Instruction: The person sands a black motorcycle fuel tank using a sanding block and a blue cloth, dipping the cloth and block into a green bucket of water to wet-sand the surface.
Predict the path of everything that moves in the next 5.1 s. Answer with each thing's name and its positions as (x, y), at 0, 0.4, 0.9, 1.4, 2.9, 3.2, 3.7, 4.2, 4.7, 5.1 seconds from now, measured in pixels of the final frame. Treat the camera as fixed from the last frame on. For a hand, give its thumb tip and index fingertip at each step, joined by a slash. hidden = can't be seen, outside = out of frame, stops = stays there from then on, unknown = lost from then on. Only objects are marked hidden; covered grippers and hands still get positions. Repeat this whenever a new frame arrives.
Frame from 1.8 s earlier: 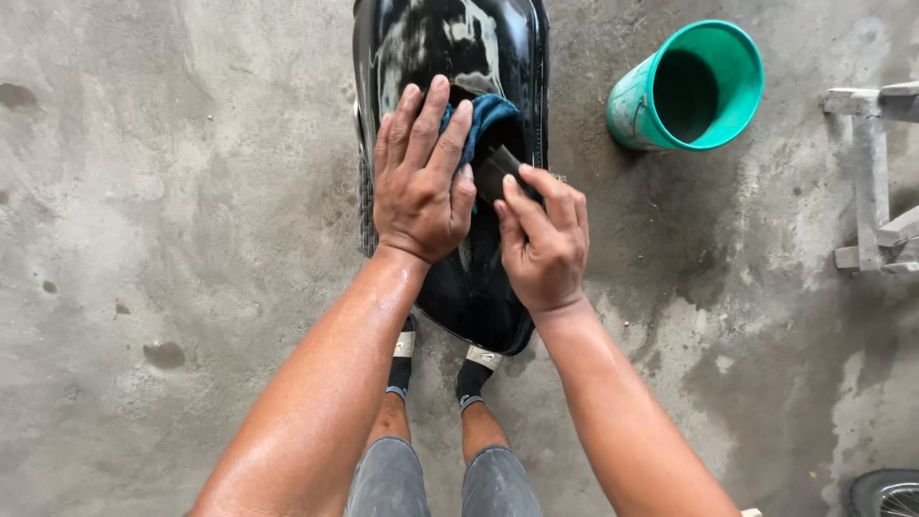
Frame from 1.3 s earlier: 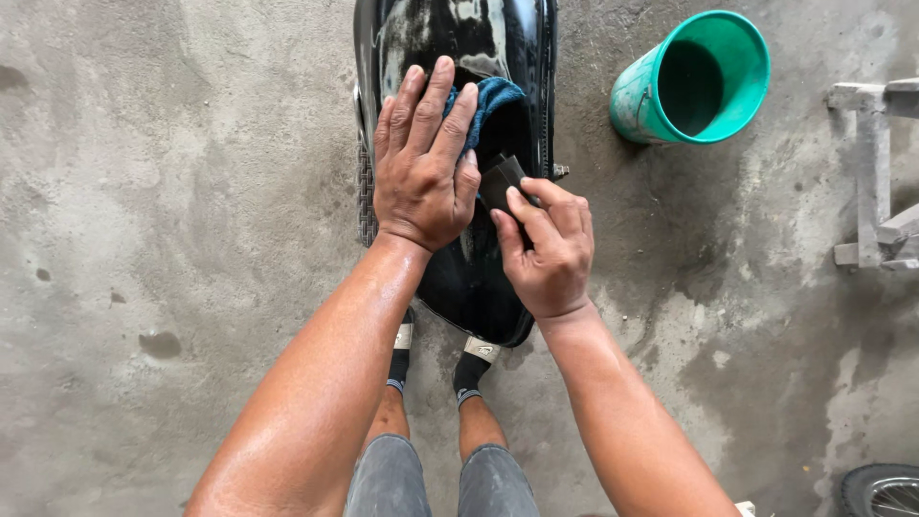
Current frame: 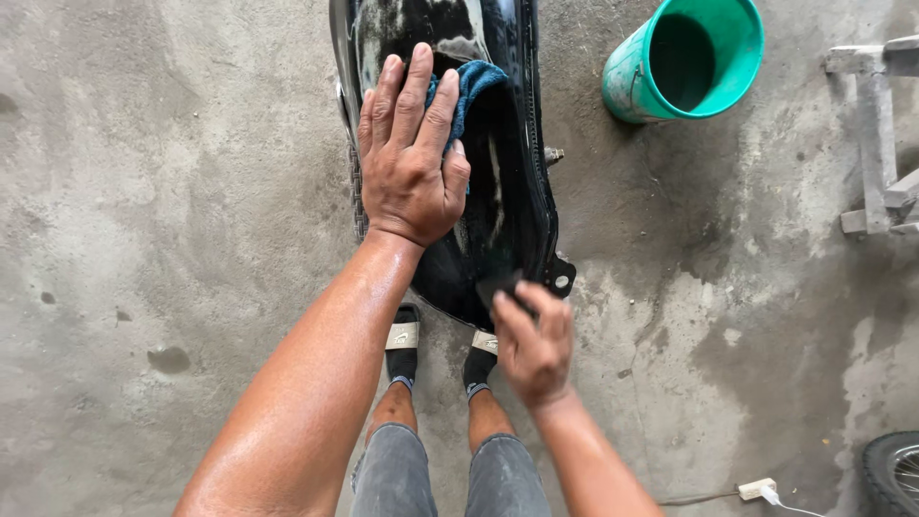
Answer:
dark sanding block: (501, 293) (511, 310) (503, 311) (501, 303) (516, 195) (498, 316) (482, 322) (490, 305) (483, 300) (504, 309)
right hand: (495, 303)/(497, 292) (503, 320)/(506, 306) (495, 330)/(497, 313) (498, 321)/(498, 305) (534, 230)/(526, 211) (507, 328)/(497, 312) (509, 344)/(486, 329) (507, 319)/(493, 301) (505, 317)/(489, 300) (512, 321)/(505, 305)

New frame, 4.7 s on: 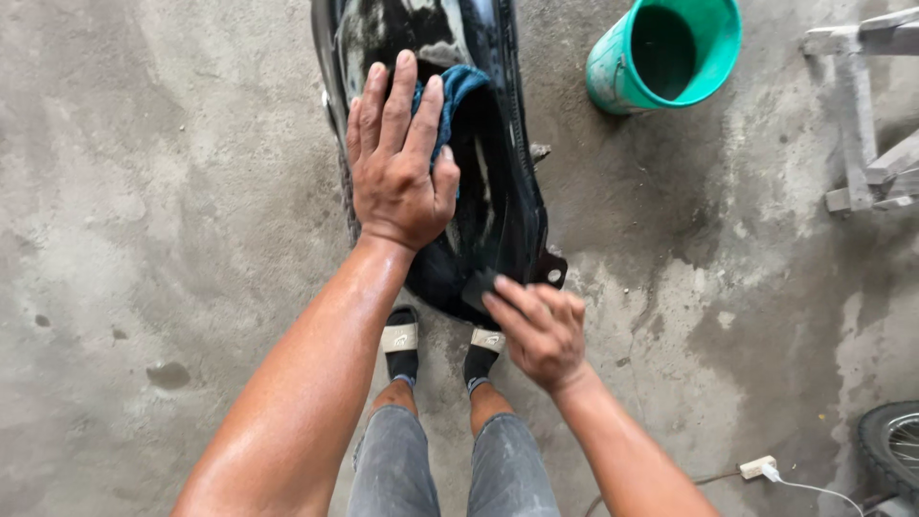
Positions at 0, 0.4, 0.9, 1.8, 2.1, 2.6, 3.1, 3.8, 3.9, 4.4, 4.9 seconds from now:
dark sanding block: (481, 292) (501, 300) (520, 287) (494, 289) (500, 301) (539, 348) (567, 354) (510, 475) (504, 491) outside (673, 420)
blue cloth: (454, 92) (465, 84) (459, 92) (463, 90) (516, 60) (536, 235) (481, 312) (474, 496) outside (449, 505) (431, 405)
left hand: (440, 152)/(441, 80) (445, 146)/(443, 76) (444, 154)/(442, 82) (447, 150)/(445, 76) (512, 96)/(508, 40) (525, 296)/(556, 261) (505, 367)/(517, 351) (466, 480)/(483, 395) (474, 516)/(501, 415) (418, 489)/(428, 458) (312, 383)/(306, 365)
right hand: (503, 307)/(486, 292) (510, 311)/(503, 296) (518, 301)/(521, 285) (490, 309)/(489, 291) (495, 321)/(505, 307) (526, 358)/(541, 336) (555, 359)/(569, 335) (513, 488)/(511, 449) (503, 507)/(499, 469) outside/(542, 510) (679, 414)/(686, 382)

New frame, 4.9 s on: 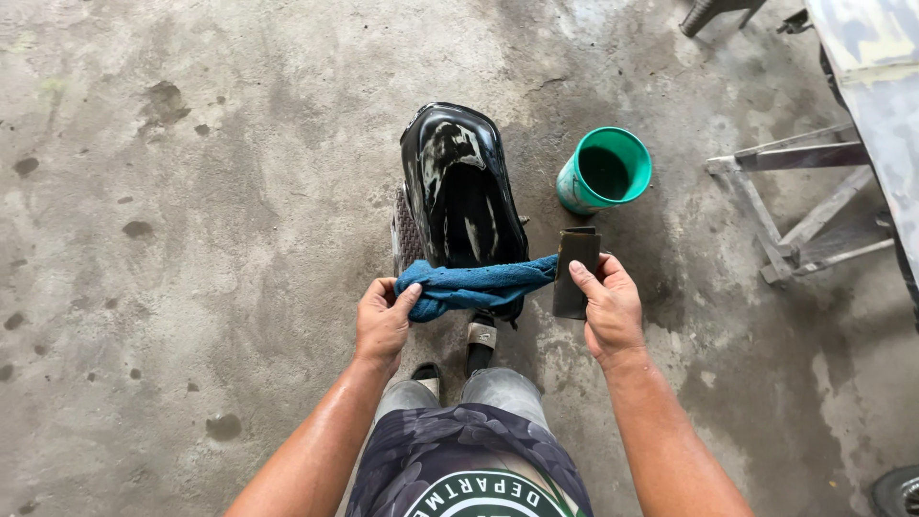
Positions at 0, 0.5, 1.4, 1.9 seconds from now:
dark sanding block: (576, 271) (569, 223) (469, 161) (393, 179)
blue cloth: (474, 284) (410, 212) (451, 151) (456, 121)
left hand: (417, 284)/(411, 282) (461, 197)/(454, 195) (475, 182)/(465, 151) (389, 190)/(386, 171)
right hand: (575, 264)/(578, 256) (570, 215)/(567, 212) (471, 179)/(468, 178) (461, 144)/(452, 126)

